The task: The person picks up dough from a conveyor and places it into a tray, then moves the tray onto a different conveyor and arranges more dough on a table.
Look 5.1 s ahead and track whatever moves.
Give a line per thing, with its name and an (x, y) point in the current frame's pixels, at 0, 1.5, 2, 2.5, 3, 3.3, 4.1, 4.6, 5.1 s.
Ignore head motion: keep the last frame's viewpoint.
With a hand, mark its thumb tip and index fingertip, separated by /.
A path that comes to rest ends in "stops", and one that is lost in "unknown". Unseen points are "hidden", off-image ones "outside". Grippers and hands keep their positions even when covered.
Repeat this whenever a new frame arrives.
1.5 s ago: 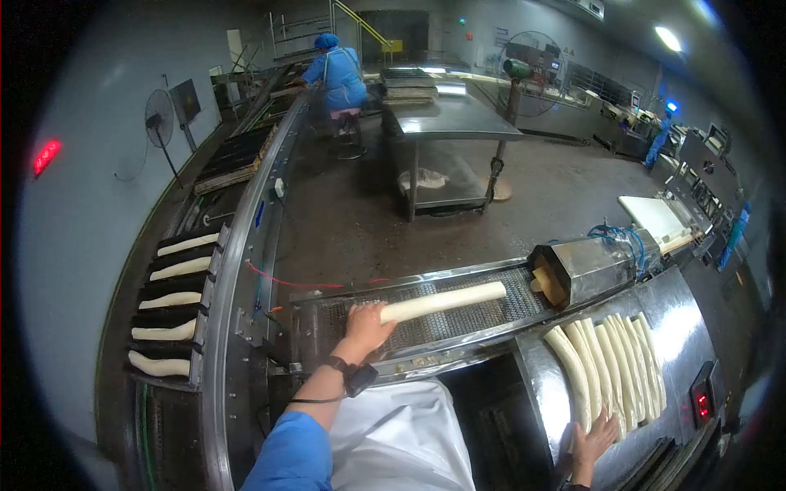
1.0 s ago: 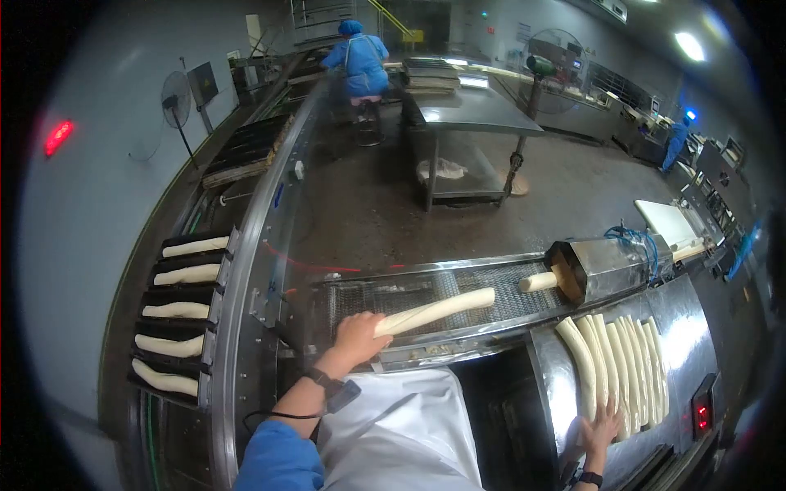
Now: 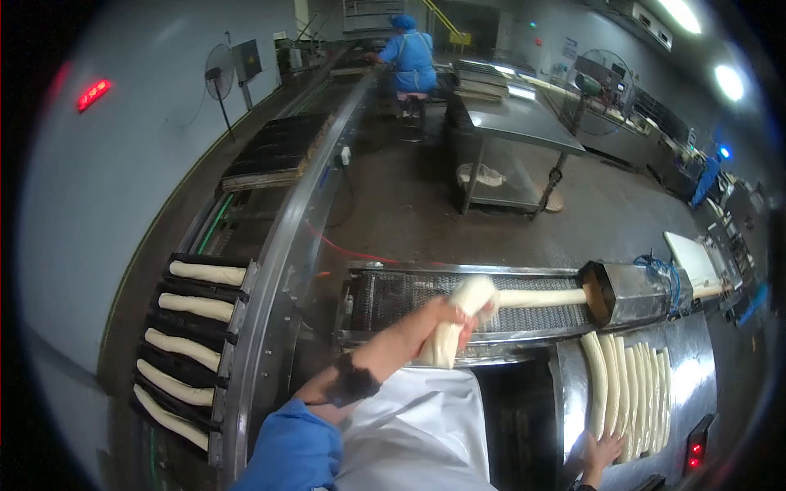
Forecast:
long dough log: (459, 313) (221, 230) (221, 230) (221, 230) (165, 323) (154, 344) (121, 425) stops
long dough log: (540, 297) (456, 316) (320, 253) (180, 259) (140, 312) (140, 312) (127, 361) (122, 396) (122, 396)
long dough log: (597, 383) (597, 383) (597, 383) (592, 374) (404, 281) (152, 258) (127, 373) stops
long dough log: (612, 384) (612, 384) (612, 384) (610, 375) (458, 275) (208, 231) (184, 295) (174, 327) (174, 354)
long dough log: hidden (551, 301) (551, 301) (551, 301) (551, 301) (551, 301) (364, 245) (153, 317) (153, 317)
left hand: (467, 317)/(482, 310) (409, 332)/(408, 319) (331, 224)/(338, 223) (216, 261)/(195, 277) (198, 303)/(191, 317) (196, 329)/(188, 340) (196, 390)/(168, 370) (213, 365)/(194, 339) (206, 366)/(195, 344)
right hand: (585, 435)/(610, 433) (591, 431)/(613, 424) (586, 425)/(611, 422) (570, 428)/(592, 413) (500, 244)/(484, 248) (262, 225)/(263, 180) (382, 218)/(386, 208) (288, 274)/(279, 229) (484, 311)/(481, 296)

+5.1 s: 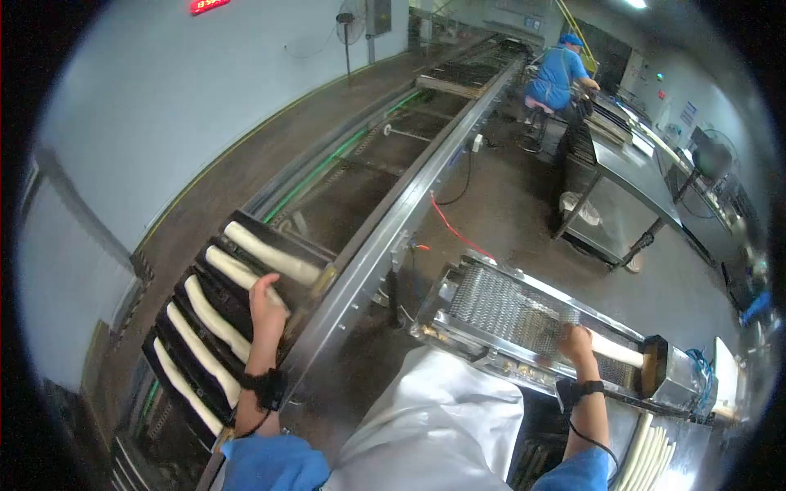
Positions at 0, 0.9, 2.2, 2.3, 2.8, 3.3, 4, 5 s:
long dough log: (608, 347) (624, 438) (636, 461) stops
long dough log: hidden hidden (588, 327) (588, 327) (588, 327) (588, 327) (588, 327) (622, 460)
black five-slot baking tray: hidden hidden hidden outside outside (426, 314) (283, 292) (383, 188)
left hand: (278, 303)/(275, 276) (423, 301)/(434, 290) outside outside (620, 441)/(627, 434) (268, 349)/(282, 342) (238, 387)/(242, 381) (339, 213)/(326, 220)
right hand: (563, 346)/(566, 331) outside outside unknown

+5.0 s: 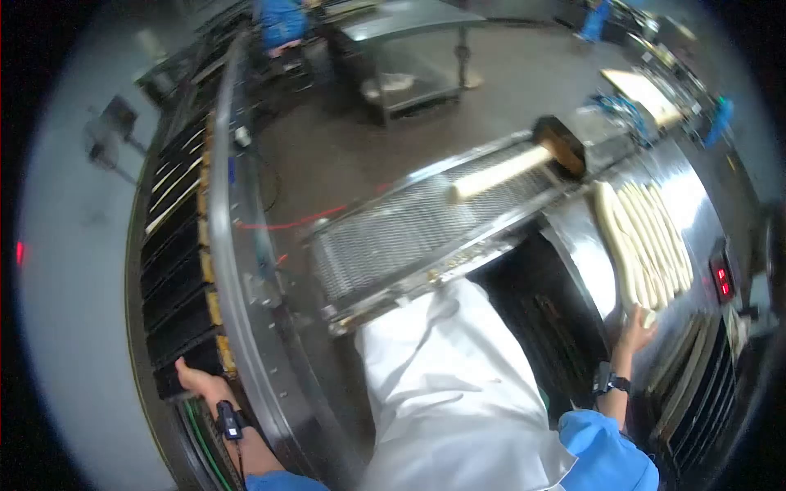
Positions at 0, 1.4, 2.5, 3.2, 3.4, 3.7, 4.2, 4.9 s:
long dough log: (634, 245) (624, 245) (196, 445) (212, 490) (212, 490) (212, 490) outside outside
long dough log: (620, 252) (586, 255) (210, 462) outside outside outside outside outside
long dough log: (501, 173) (602, 255) outside outside stops
black five-slot baking tray: (178, 307) (222, 473) stops
long dough log: hidden (636, 245) (188, 411) (184, 455) stops
long dough log: hidden (647, 244) (183, 358) (170, 415) stops
long dough log: hidden (508, 159) (508, 159) (476, 167) (460, 177) (431, 188) (392, 210) (569, 193)
left hand: (180, 356)/(185, 362) (607, 279)/(601, 277) outside/(199, 480) outside outside outside outside (246, 453)/(225, 437)
right hand: (639, 303)/(646, 310) (653, 257)/(647, 259) (165, 386)/(156, 368) (419, 213)/(409, 194) (409, 221)/(400, 202) (383, 238)/(371, 214) (348, 254)/(346, 237) (617, 216)/(625, 211)

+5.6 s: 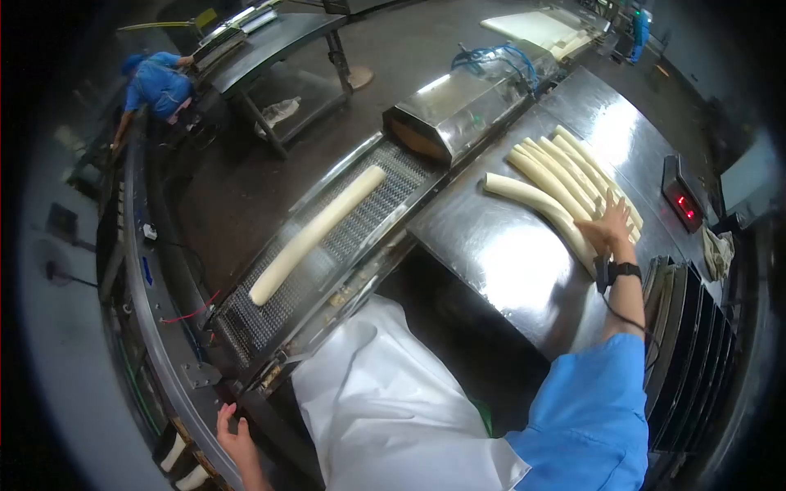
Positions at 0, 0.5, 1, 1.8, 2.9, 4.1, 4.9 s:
long dough log: (553, 212) (528, 228) (528, 228) (528, 228) (528, 228) (479, 218) (119, 475)
long dough log: (553, 190) (553, 190) (553, 190) (553, 190) (553, 190) (520, 190) (110, 418)
long dough log: (562, 182) (562, 182) (562, 182) (562, 182) (562, 182) (545, 177) (124, 305)
long dough log: (316, 233) (281, 263) (263, 307) (239, 360) (129, 395) (129, 395) outside
long dough log: hidden (405, 160) (405, 160) (405, 160) (272, 266) (123, 420) (181, 476)
left hand: (241, 423)/(233, 408) (243, 348)/(232, 330) (264, 339)/(251, 320) (251, 400)/(250, 387) (244, 307)/(230, 292) (125, 424)/(123, 416) (200, 478)/(194, 483)
right hand: (577, 226)/(611, 191) (579, 226)/(586, 188) (550, 242)/(559, 209) (521, 262)/(546, 225) (523, 268)/(532, 228) (510, 268)/(523, 242) (68, 374)/(81, 339)

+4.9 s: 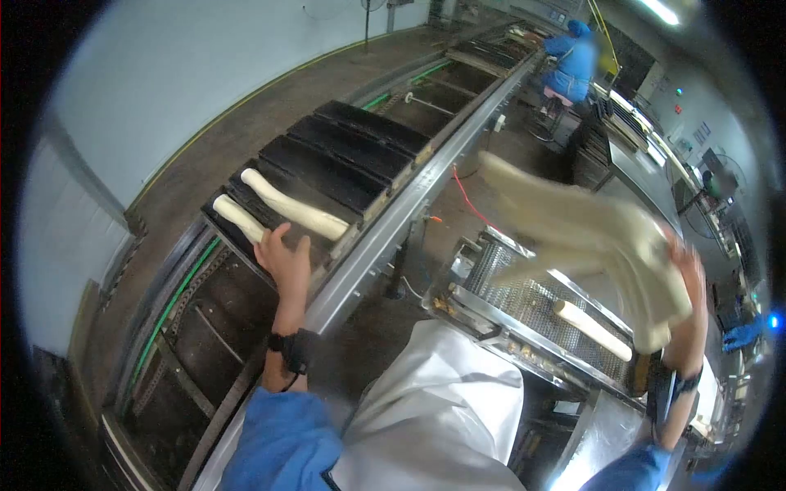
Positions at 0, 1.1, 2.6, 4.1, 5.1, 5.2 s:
long dough log: (589, 258) (660, 254) stops
long dough log: (596, 233) (631, 208) stops
long dough log: (602, 215) (303, 206) (610, 177) stops
long dough log: (243, 222) (506, 204) stops
long dough log: (592, 329) (599, 331) (625, 415) (631, 435) (623, 458) (623, 458)
long dough log: hidden hidden (579, 331) (674, 431) (693, 465) (698, 461)
long dough log: hidden hidden hidden (613, 348) (590, 325) (583, 320)
left hand: (306, 241)/(287, 227) (343, 236)/(340, 211) (177, 248)/(166, 237) (236, 274)/(234, 244) (556, 311)/(565, 295) (562, 311)/(569, 293)
right hand: (687, 246)/(659, 228) (638, 345)/(633, 342) (579, 321)/(579, 320) (605, 467)/(624, 460) (621, 473)/(634, 481) (622, 472)/(634, 479)

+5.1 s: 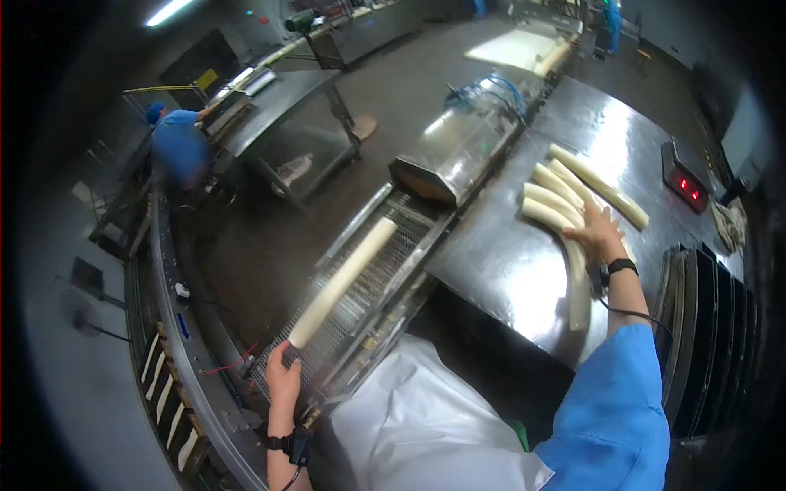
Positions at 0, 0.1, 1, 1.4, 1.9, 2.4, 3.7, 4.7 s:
long dough log: (572, 252) (566, 250) (353, 428) stops
long dough log: (343, 281) (337, 287) (315, 350) (298, 366) (269, 387) (438, 292) (517, 232) (502, 272)
long dough log: hidden hidden (212, 337) (212, 337) (212, 337) (212, 337) (279, 367) (390, 276)
left hand: (296, 362)/(285, 344) (300, 350)/(286, 334) (294, 401)/(278, 389) (283, 412)/(267, 401) (290, 422)/(286, 408) (301, 357)/(357, 310) (281, 405)/(265, 396) (338, 347)/(356, 299)
right hand: (566, 237)/(590, 204) (563, 239)/(586, 207) (552, 315)/(562, 282) (582, 258)/(586, 242) (561, 255)/(558, 246) (461, 320)/(463, 298) (551, 294)/(567, 243) (476, 301)/(485, 287)

